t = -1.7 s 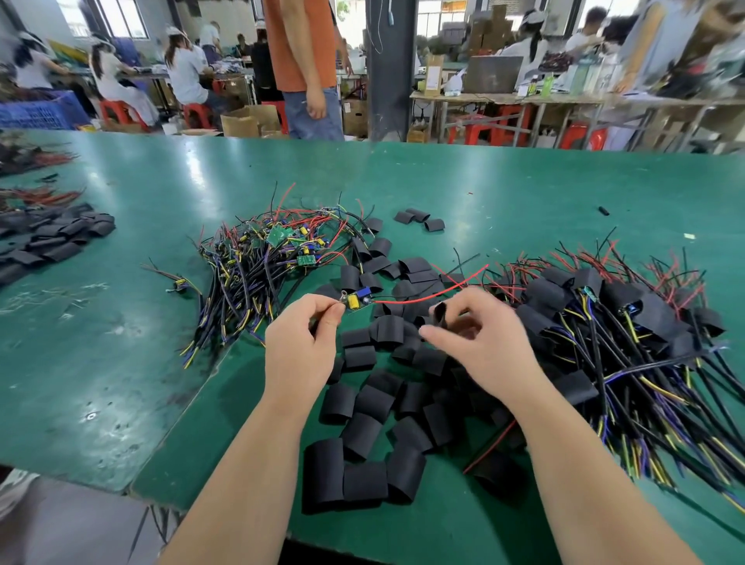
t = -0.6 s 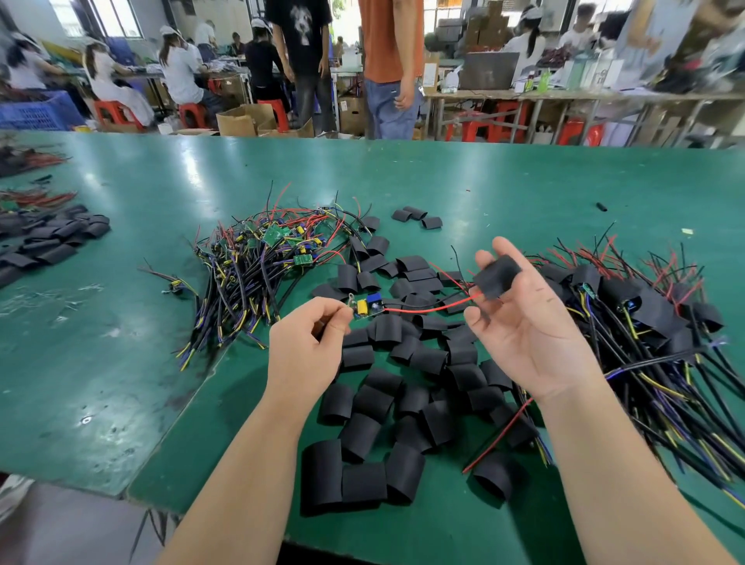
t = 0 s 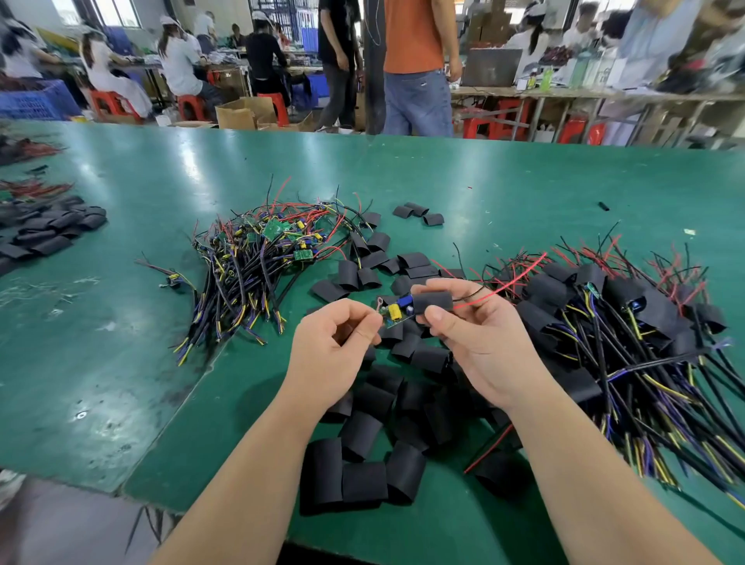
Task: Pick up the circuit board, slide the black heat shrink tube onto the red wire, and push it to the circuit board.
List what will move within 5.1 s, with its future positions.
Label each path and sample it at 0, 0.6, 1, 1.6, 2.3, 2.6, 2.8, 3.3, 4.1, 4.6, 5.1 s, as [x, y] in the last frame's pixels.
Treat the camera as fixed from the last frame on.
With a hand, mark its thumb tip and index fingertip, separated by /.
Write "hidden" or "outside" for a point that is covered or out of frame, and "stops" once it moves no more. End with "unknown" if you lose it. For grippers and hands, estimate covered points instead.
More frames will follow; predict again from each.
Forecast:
small circuit board with red and black wires: [398, 310] [399, 316] [395, 315] [397, 312] [398, 313] [395, 314] [396, 317] [401, 322] [393, 320] [393, 324] [399, 314]
black heat shrink tube: [432, 304] [435, 307] [429, 305] [415, 309] [410, 310] [404, 311] [404, 315] [411, 318] [404, 318] [404, 323] [410, 311]
left hand: [375, 315]/[381, 328] [374, 315]/[378, 335] [375, 317]/[378, 336] [371, 316]/[377, 312] [378, 308]/[371, 316] [374, 311]/[378, 330] [375, 313]/[380, 331] [385, 319]/[385, 334] [374, 316]/[374, 331] [380, 323]/[379, 330] [384, 319]/[385, 314]
right hand: [429, 318]/[426, 290] [430, 327]/[430, 269] [430, 324]/[427, 321] [418, 319]/[412, 285] [413, 322]/[406, 286] [419, 317]/[404, 291] [424, 311]/[400, 289] [419, 310]/[406, 294] [423, 307]/[398, 285] [421, 308]/[413, 308] [427, 301]/[419, 295]

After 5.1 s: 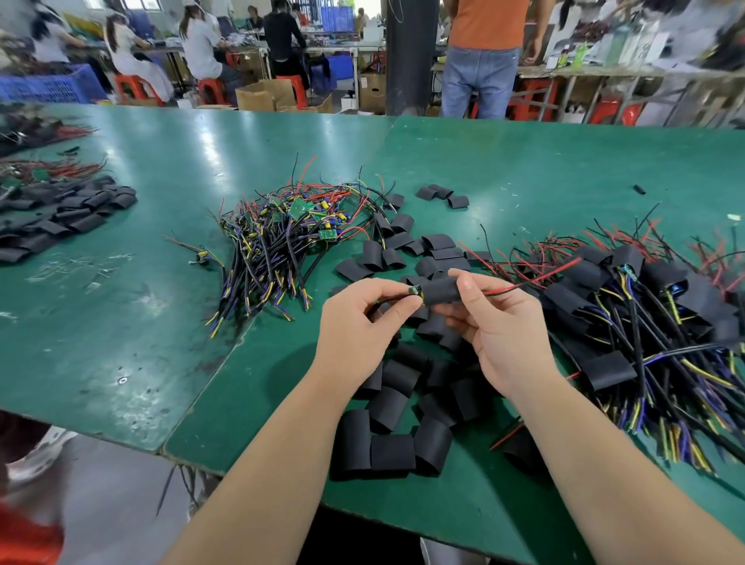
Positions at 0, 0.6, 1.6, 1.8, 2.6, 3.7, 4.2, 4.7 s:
left hand: [414, 297]/[416, 292] [399, 292]/[401, 289] [404, 294]/[403, 292] [399, 299]/[401, 294] [407, 299]/[411, 291] [320, 279]/[308, 261] [276, 263]/[275, 268] [328, 271]/[331, 282]
right hand: [458, 280]/[450, 274] [457, 284]/[438, 275] [457, 280]/[440, 281] [451, 283]/[435, 287] [429, 314]/[430, 289] [583, 254]/[613, 213] [570, 263]/[571, 235] [508, 277]/[504, 260]

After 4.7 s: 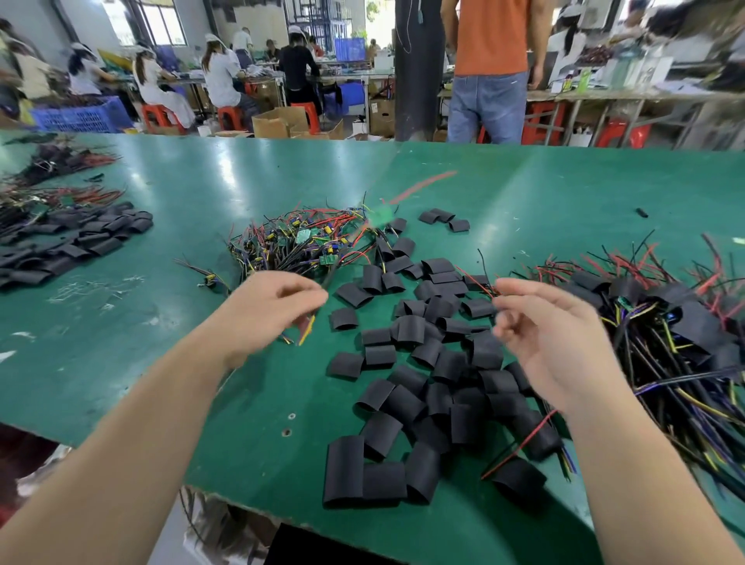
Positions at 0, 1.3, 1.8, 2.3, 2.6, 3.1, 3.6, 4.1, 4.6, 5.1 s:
small circuit board with red and black wires: [378, 217] [408, 309] [373, 294] [362, 291] [365, 292] [397, 329] hidden hidden hidden hidden
black heat shrink tube: hidden hidden hidden hidden hidden [455, 314] [484, 292] [476, 298] [474, 300] [459, 308]
left hand: [325, 296]/[327, 307] [384, 309]/[393, 327] [346, 300]/[354, 306] [335, 299]/[347, 307] [338, 302]/[348, 309] [359, 301]/[359, 290] [420, 305]/[429, 306] [392, 294]/[402, 323] [388, 292]/[398, 325] [419, 306]/[418, 342]
right hand: [499, 303]/[494, 287] [471, 304]/[482, 276] [437, 373]/[448, 358] [490, 296]/[509, 292] [435, 340]/[437, 301] [460, 308]/[448, 287] [487, 293]/[479, 263] [477, 302]/[474, 274] [459, 321]/[475, 277] [453, 325]/[465, 272]

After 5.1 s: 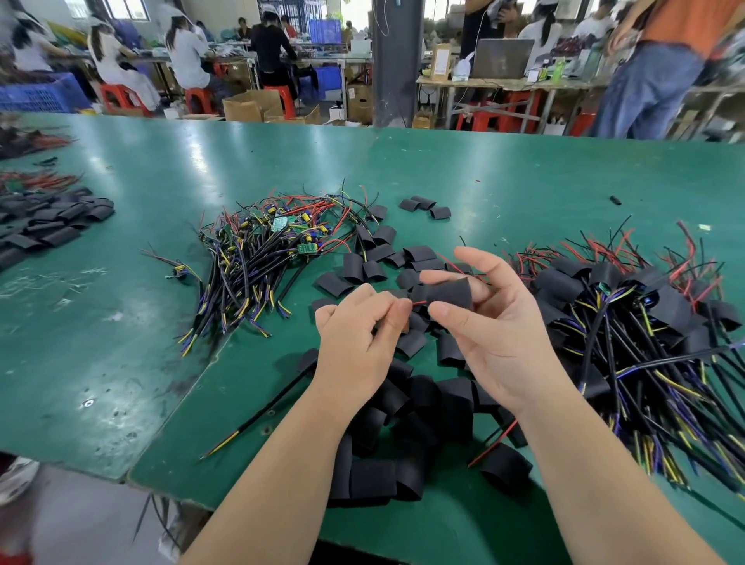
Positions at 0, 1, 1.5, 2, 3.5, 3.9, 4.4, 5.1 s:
black heat shrink tube: [443, 296] [504, 270] [464, 282] [448, 294] [434, 299] [437, 302] [423, 301] [420, 303]
left hand: [402, 294]/[402, 331] [380, 297]/[386, 333] [380, 303]/[389, 294] [385, 306]/[394, 295] [392, 299]/[398, 303] [405, 320]/[404, 303] [400, 317]/[396, 294] [395, 312]/[397, 297]
right hand: [438, 313]/[450, 259] [494, 275]/[503, 254] [454, 289]/[463, 266] [439, 306]/[433, 279] [441, 300]/[424, 296] [442, 293]/[423, 297] [418, 306]/[403, 311] [414, 310]/[418, 281]

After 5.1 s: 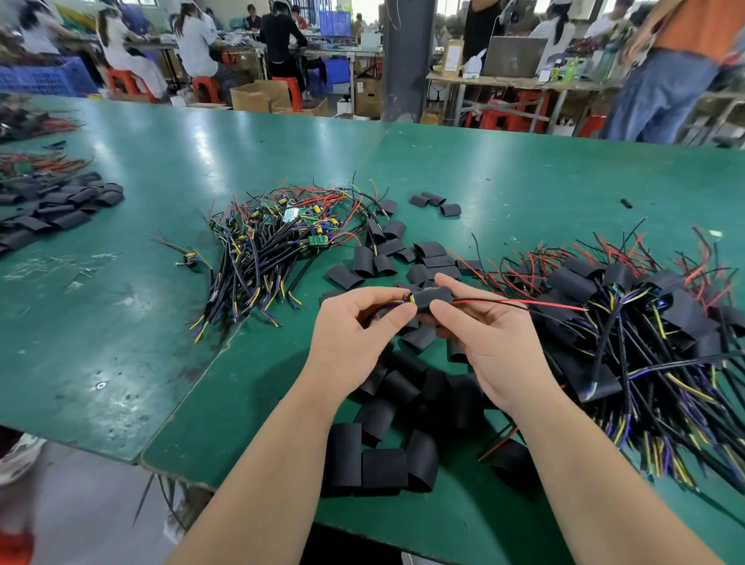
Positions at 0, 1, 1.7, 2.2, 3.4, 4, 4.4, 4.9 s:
small circuit board with red and black wires: [426, 299] [423, 296] [421, 300] [431, 299] [631, 280] stops
black heat shrink tube: [433, 298] [425, 295] [424, 299] [434, 298] [634, 277] stops
small circuit board with red and black wires: hidden hidden hidden hidden hidden [421, 282] [417, 294] [411, 301]
left hand: [409, 307]/[412, 292] [404, 305]/[401, 274] [408, 311]/[408, 298] [418, 313]/[417, 303] [263, 276]/[248, 278] [321, 339]/[326, 334] [389, 306]/[393, 280] [374, 323]/[378, 320]
right hand: [428, 305]/[433, 276] [435, 293]/[425, 269] [438, 291]/[423, 273] [432, 299]/[439, 272] [462, 316]/[450, 312] [468, 282]/[443, 266] [450, 287]/[438, 283] [435, 292]/[426, 296]

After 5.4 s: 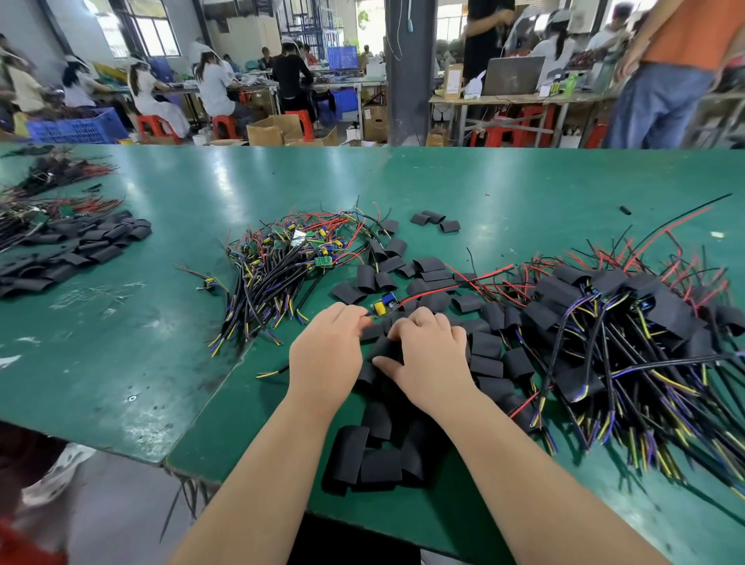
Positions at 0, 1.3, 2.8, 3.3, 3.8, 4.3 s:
small circuit board with red and black wires: [383, 304] [377, 305] [387, 305] [403, 314] [416, 322] [407, 324]
black heat shrink tube: [390, 348] [525, 269] [438, 300] [433, 301] [436, 305] [433, 308]
left hand: [354, 323]/[359, 326] [335, 328]/[354, 323] [356, 315]/[362, 327] [369, 320]/[376, 324] [391, 325]/[397, 345] [399, 338]/[406, 335]
right hand: [374, 353]/[391, 335] [552, 252]/[529, 258] [447, 295]/[448, 276] [443, 300]/[441, 280] [440, 306]/[437, 285] [431, 302]/[437, 291]

